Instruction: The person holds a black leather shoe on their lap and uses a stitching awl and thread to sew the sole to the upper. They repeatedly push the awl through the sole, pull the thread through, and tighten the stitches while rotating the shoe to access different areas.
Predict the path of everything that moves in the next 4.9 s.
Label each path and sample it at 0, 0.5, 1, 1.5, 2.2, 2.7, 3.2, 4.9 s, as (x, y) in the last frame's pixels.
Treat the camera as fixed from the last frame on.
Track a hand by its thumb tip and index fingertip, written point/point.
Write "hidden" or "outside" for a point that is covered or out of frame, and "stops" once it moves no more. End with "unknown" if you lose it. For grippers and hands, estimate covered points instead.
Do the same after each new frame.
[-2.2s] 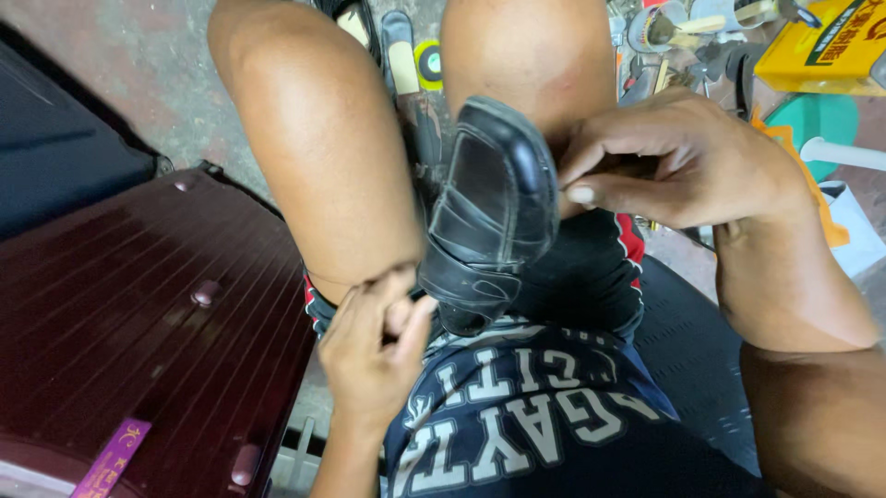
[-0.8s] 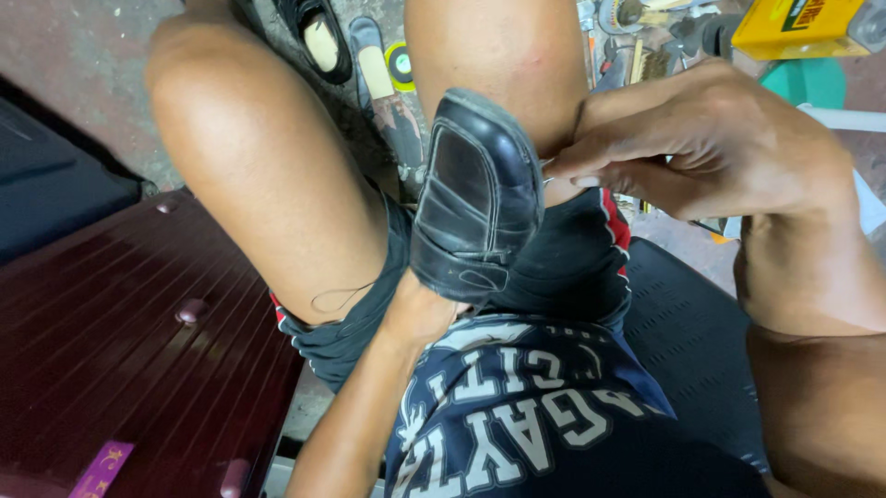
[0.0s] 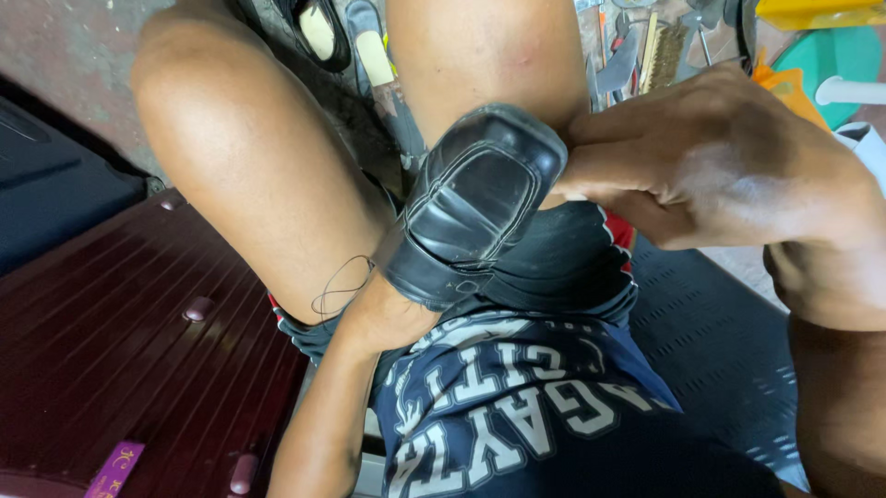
black leather strap shoe: (471, 210) (447, 202) (439, 211) (417, 223) (418, 142) (425, 156) (444, 187) (319, 149)
wooden-handled stitching awl: hidden hidden hidden (638, 129) (627, 181) (619, 220) (538, 178) hidden
black stitching thread: (341, 286) (334, 294) (538, 174) (541, 159) (547, 159) (563, 157) (521, 168) (472, 140)
left hand: (463, 272)/(472, 228) (459, 278)/(461, 240) (436, 278)/(444, 274) (410, 331)/(433, 303) (536, 185)/(545, 162) (495, 222)/(518, 160) (455, 202)/(444, 157) (489, 223)/(379, 92)
right hand: (612, 198)/(554, 189) (555, 190)/(542, 186) (540, 202)/(578, 150) (583, 172)/(658, 123) (555, 233)/(581, 167) (597, 249)/(594, 244) (528, 185)/(552, 161) (725, 29)/outside

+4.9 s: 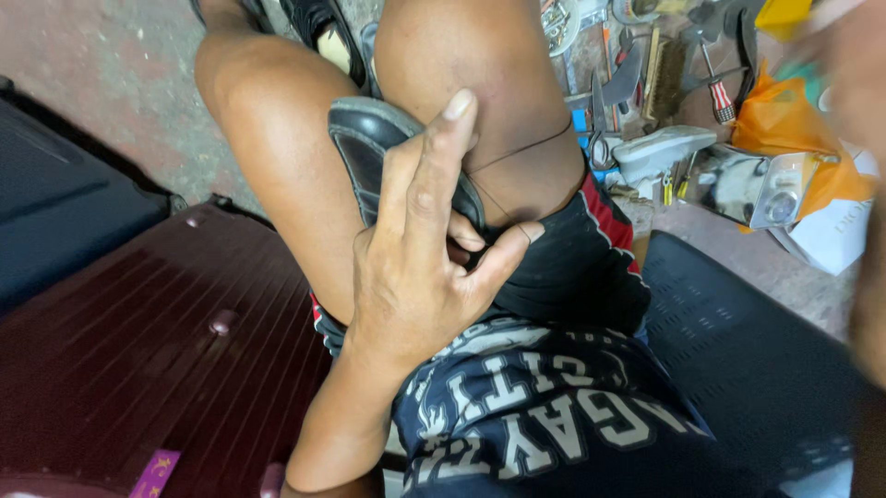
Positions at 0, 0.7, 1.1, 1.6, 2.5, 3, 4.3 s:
black leather strap shoe: (374, 163) (406, 214) (402, 224) (396, 225) (402, 220) (412, 229) (412, 216)
wooden-handled stitching awl: hidden (587, 142) (525, 167) (525, 157) (526, 152) (519, 154) (475, 154)
black stitching thread: (515, 152) (500, 151) (483, 151) (466, 163) (480, 146) (479, 144) (457, 140)
left hand: (534, 229)/(448, 109) (378, 349)/(390, 332) (390, 322)/(389, 340) (283, 420)/(314, 393) (347, 388)/(306, 378) (417, 299)/(404, 336) (400, 305)/(396, 307)
right hand: (751, 47)/outside (571, 172)/(551, 87) (459, 215)/(472, 117) (454, 202)/(466, 121) (459, 198)/(468, 120) (462, 204)/(468, 118) (486, 179)/(473, 136)

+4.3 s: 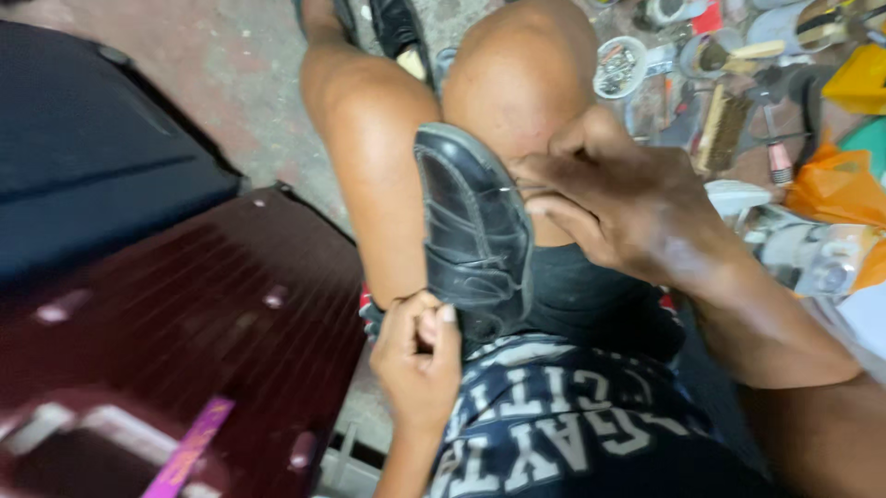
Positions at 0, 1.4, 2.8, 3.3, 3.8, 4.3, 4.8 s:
black leather strap shoe: (475, 235) (456, 208) (471, 225) (462, 207) (461, 217) (458, 231) (465, 283)
wooden-handled stitching awl: (533, 191) (547, 95) hidden (554, 171) (557, 183) (571, 234) (515, 264)
black stitching thread: (518, 177) (519, 157) (393, 268) (391, 263) (392, 272) (628, 179) (628, 179)
left hand: (443, 310)/(439, 311) (429, 285)/(413, 316) (424, 267)/(456, 211) (445, 289)/(467, 223) (445, 296)/(464, 223) (425, 318)/(454, 223) (403, 342)/(470, 266)
right hand: (538, 213)/(534, 177) (507, 93)/(524, 120) (473, 152)/(444, 114) (516, 202)/(505, 149) (511, 210)/(508, 168) (521, 252)/(515, 201) (511, 297)/(477, 202)

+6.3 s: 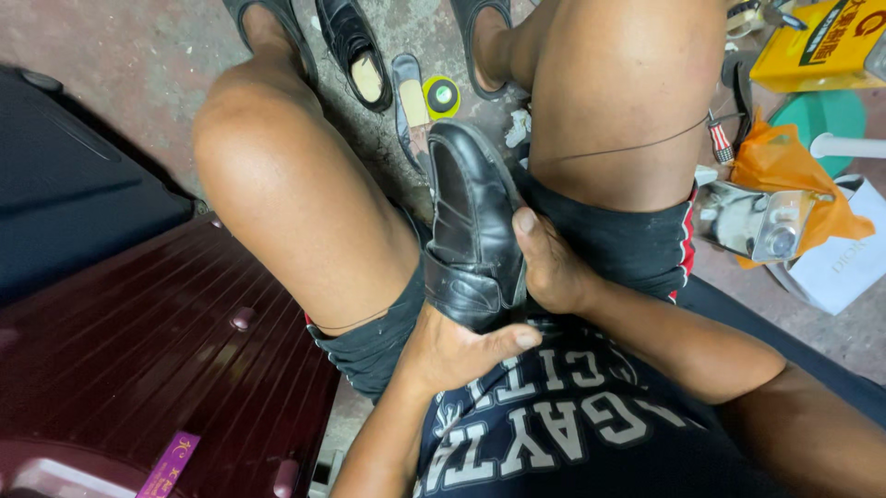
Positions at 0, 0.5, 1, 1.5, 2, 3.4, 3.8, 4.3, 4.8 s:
black leather strap shoe: (473, 228) (499, 249) (500, 261) (494, 252) (494, 253) (467, 234) (467, 249) (474, 278) (475, 264)
left hand: (536, 339)/(515, 248) (425, 283)/(406, 243) (391, 217)/(376, 196) (376, 206)/(369, 191) (377, 215)/(371, 202) (476, 306)/(483, 284) (513, 293)/(508, 261) (498, 337)/(501, 283) (505, 333)/(507, 280)
right hand: (525, 212)/(475, 189) (506, 174)/(461, 203) (442, 259)/(448, 266) (459, 204)/(437, 249) (466, 214)/(440, 259) (507, 201)/(485, 171) (494, 202)/(459, 178) (520, 199)/(474, 167) (512, 217)/(492, 179)

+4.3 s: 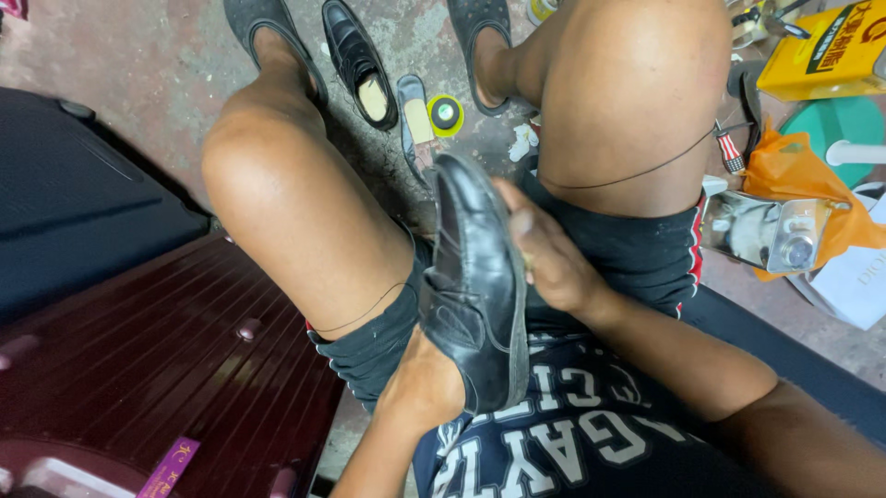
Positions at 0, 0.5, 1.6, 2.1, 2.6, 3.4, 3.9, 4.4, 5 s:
black leather strap shoe: (475, 284) (477, 271) (473, 272) (476, 270) (474, 268) (470, 268) (466, 261) (468, 265) (480, 257)
left hand: (500, 342)/(502, 288) (508, 340)/(509, 286) (514, 321)/(506, 290) (517, 316)/(514, 289) (517, 313)/(513, 289) (506, 317)/(504, 289) (503, 305)/(502, 283) (507, 323)/(509, 305) (515, 319)/(513, 295)
right hand: (517, 205)/(474, 176) (510, 223)/(492, 187) (496, 216)/(462, 187) (507, 220)/(477, 190) (498, 217)/(463, 188) (504, 217)/(463, 199) (500, 224)/(471, 193) (499, 222)/(474, 203) (525, 210)/(478, 177)

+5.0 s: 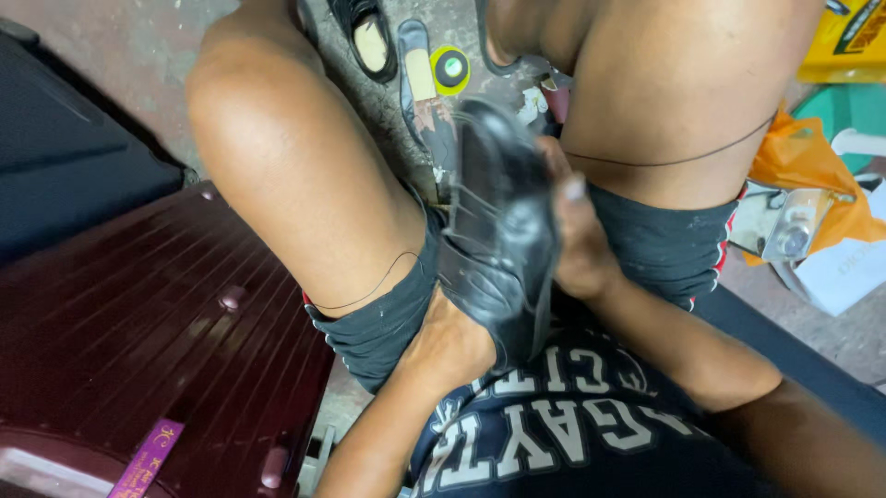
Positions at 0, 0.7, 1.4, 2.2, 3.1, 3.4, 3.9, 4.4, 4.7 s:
black leather strap shoe: (498, 238) (501, 244) (523, 244) (521, 242) (527, 248) (530, 249) (515, 253) (520, 251) (519, 246)
left hand: (531, 307)/(529, 280) (535, 301)/(537, 280) (534, 308)/(543, 269) (541, 301)/(549, 274) (548, 298)/(560, 257) (553, 305)/(560, 265) (533, 310)/(529, 275) (544, 308)/(547, 265) (546, 296)/(550, 271)
right hand: (564, 190)/(502, 145) (563, 179)/(512, 120) (608, 129)/(526, 91) (597, 136)/(512, 108) (607, 148)/(521, 118) (615, 144)/(529, 118) (586, 141)/(507, 124) stops

